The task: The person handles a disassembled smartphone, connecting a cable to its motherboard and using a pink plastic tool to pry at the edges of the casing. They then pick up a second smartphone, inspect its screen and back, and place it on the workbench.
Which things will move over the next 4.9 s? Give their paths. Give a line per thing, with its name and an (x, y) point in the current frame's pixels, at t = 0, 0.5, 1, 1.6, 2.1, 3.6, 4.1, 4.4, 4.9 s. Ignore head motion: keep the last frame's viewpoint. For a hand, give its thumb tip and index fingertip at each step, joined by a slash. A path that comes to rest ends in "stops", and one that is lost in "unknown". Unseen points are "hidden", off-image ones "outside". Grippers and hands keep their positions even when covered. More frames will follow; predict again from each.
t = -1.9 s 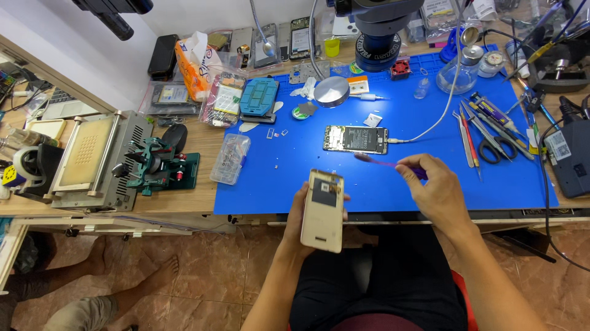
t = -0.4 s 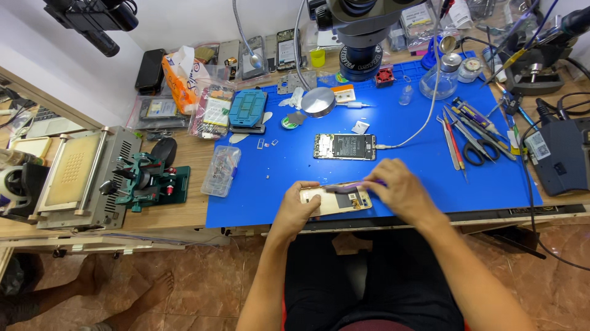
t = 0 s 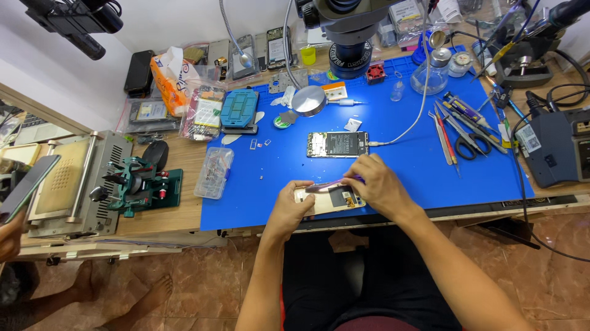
gold phone back cover: (330, 198) (329, 198) (330, 199) (329, 199) (320, 183) (315, 185) stops
pink-purple toothbrush: (348, 182) (363, 180) (341, 182) (395, 194) (398, 188) (415, 167) (418, 165) (415, 162) (415, 162)
left hand: (313, 197)/(312, 184) (314, 197)/(312, 185) (320, 199)/(309, 172) (315, 203)/(311, 186) (312, 195)/(294, 186) (319, 203)/(318, 183) (267, 169)/(275, 183) (271, 174)/(275, 168) (309, 210)/(294, 171)
right hand: (341, 179)/(346, 180) (359, 181)/(364, 180) (335, 183)/(341, 182) (398, 196)/(404, 201) (403, 193)/(401, 193) (420, 170)/(416, 165) (371, 160)/(374, 166) (324, 168)/(336, 182) (363, 161)/(363, 156)

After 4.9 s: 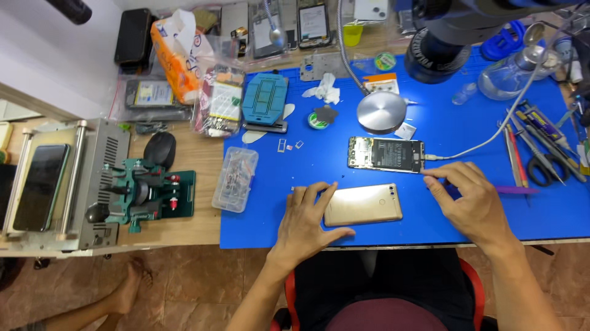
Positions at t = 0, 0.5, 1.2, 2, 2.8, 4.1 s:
green smartphone: (41, 187) (41, 187) (41, 187) (41, 187) outside (300, 170)
left hand: (354, 233)/(336, 184) (347, 226)/(325, 192) (351, 225)/(334, 189) (30, 184)/(8, 172) (63, 144)/outside (292, 176)/(283, 121)
right hand: (426, 181)/(423, 175) (403, 182)/(399, 163) (402, 159)/(397, 158) (232, 150)/(231, 142) (231, 163)/(225, 153) (322, 213)/(317, 179)

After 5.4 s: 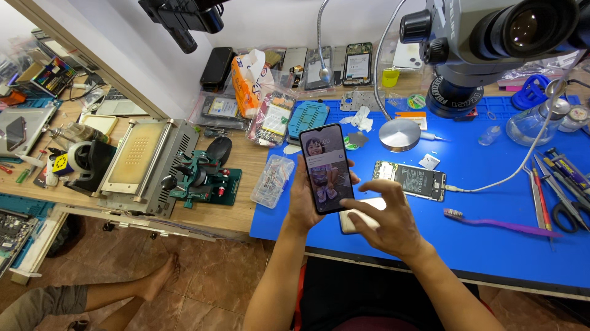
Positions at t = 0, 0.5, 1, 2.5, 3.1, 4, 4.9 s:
green smartphone: (327, 169) (333, 174) (331, 173) (332, 196) (335, 191) (339, 196) (333, 199)
left hand: (289, 152)/(350, 155) (300, 150)/(346, 169) (292, 155)/(343, 170) (350, 191)/(335, 171) (353, 188)/(334, 166) (354, 190)/(345, 171) (343, 196)/(334, 172)
right hand: (350, 213)/(343, 203) (370, 203)/(371, 178) (364, 205)/(367, 180) (343, 173)/(339, 153) (360, 158)/(349, 151) (353, 171)/(354, 157) (340, 170)/(347, 149)

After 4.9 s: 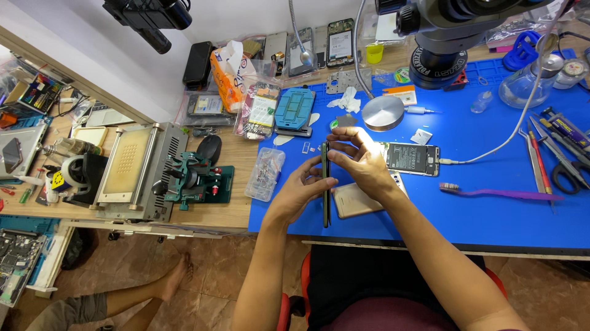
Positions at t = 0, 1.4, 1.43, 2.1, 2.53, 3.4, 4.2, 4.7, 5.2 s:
green smartphone: (326, 184) (317, 205) (319, 205) (323, 216) (329, 178) (320, 174) (314, 179) (314, 180) (307, 168)
left hand: (335, 181)/(326, 157) (328, 215)/(315, 164) (330, 215)/(316, 166) (335, 221)/(327, 186) (344, 210)/(319, 162) (334, 203)/(321, 162) (308, 172)/(303, 146) (312, 165)/(304, 147) (299, 148)/(299, 143)
right hand: (330, 154)/(336, 132) (330, 209)/(324, 167) (330, 208)/(324, 169) (334, 210)/(327, 178) (334, 219)/(324, 172) (327, 212)/(325, 170) (320, 209)/(321, 177) (325, 200)/(319, 175) (333, 173)/(321, 169)

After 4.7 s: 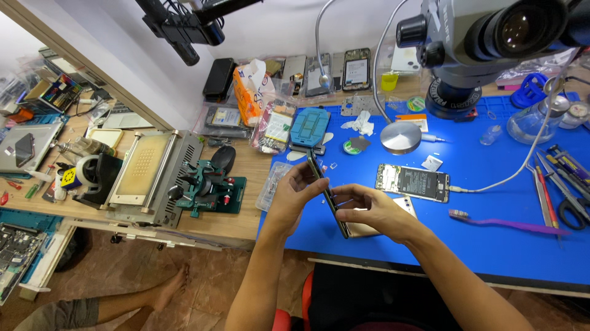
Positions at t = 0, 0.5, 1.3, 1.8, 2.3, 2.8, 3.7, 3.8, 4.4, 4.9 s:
green smartphone: (328, 196) (322, 184) (315, 177) (323, 188) (327, 190) (333, 182) (330, 183) (328, 178) (309, 164) (320, 168)
left hand: (329, 181)/(319, 164) (316, 164)/(315, 159) (289, 158)/(309, 166) (316, 172)/(314, 162) (328, 184)/(313, 160) (317, 171)/(316, 167) (330, 187)/(327, 157) (328, 184)/(322, 156) (327, 172)/(293, 146) (339, 171)/(309, 153)
right hand: (338, 216)/(332, 192) (347, 190)/(334, 186) (352, 197)/(340, 186) (341, 204)/(335, 182) (340, 213)/(331, 185) (349, 191)/(335, 185) (344, 196)/(341, 176) (333, 208)/(333, 175) (333, 192)/(329, 174) (355, 185)/(345, 169)

